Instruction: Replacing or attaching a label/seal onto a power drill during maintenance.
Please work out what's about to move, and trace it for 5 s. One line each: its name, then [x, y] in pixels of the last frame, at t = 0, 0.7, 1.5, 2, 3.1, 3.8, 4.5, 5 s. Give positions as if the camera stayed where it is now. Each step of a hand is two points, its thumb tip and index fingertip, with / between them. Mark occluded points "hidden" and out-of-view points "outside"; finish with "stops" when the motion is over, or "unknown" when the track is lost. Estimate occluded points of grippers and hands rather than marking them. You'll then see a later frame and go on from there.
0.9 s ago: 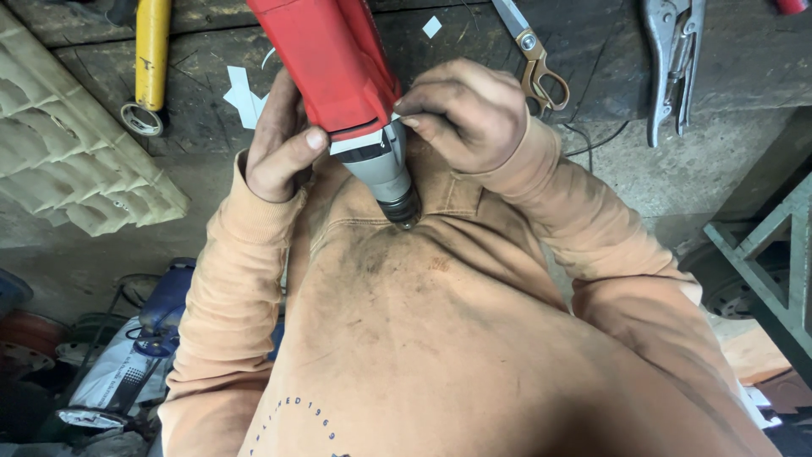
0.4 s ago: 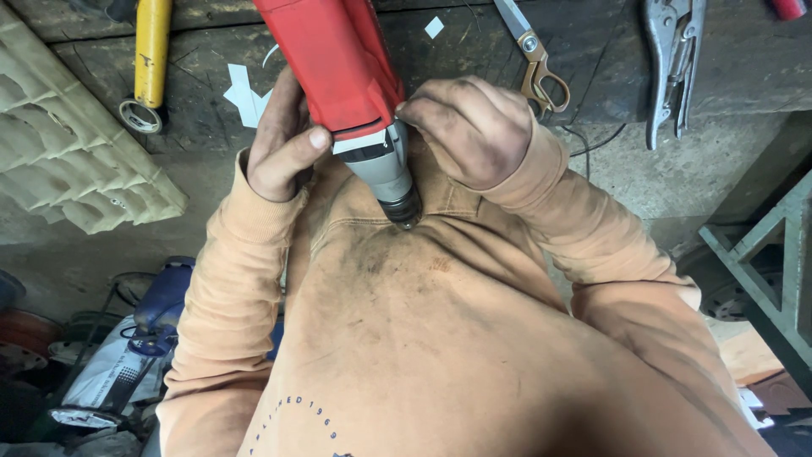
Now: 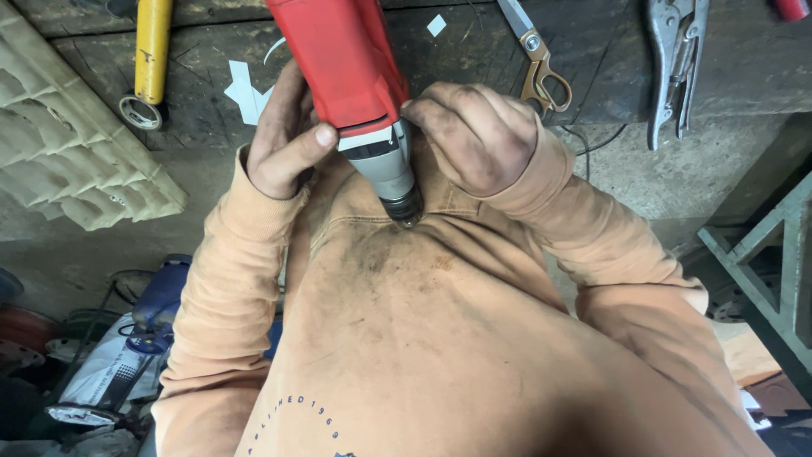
red and grey power drill: [350, 80] [359, 86] [358, 89] [351, 92] [346, 98] [352, 93] [351, 68] [362, 65]
thin white label strip: [387, 131] [393, 134] [392, 135] [387, 138] [384, 135] [390, 131] [403, 118] [408, 112]
left hand: [329, 135]/[332, 46] [334, 139]/[333, 45] [327, 144]/[333, 49] [319, 146]/[328, 51] [298, 156]/[304, 54] [315, 145]/[303, 46] [225, 139]/[206, 132] [231, 135]/[197, 116]
right hand: [430, 115]/[415, 98] [423, 115]/[417, 100] [410, 118]/[413, 97] [406, 125]/[408, 97] [407, 178]/[401, 99] [373, 194]/[373, 103] [374, 189]/[389, 88] [387, 180]/[395, 83]

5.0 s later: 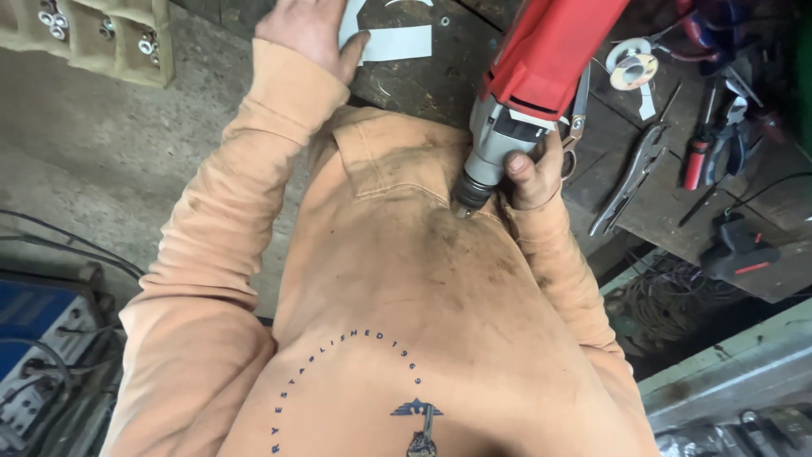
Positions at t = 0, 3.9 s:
red and grey power drill: [539, 70] [579, 66]
thin white label strip: [547, 124] [569, 122]
left hand: [360, 39]/outside outside
right hand: [519, 164]/[522, 98] [573, 173]/[588, 168]

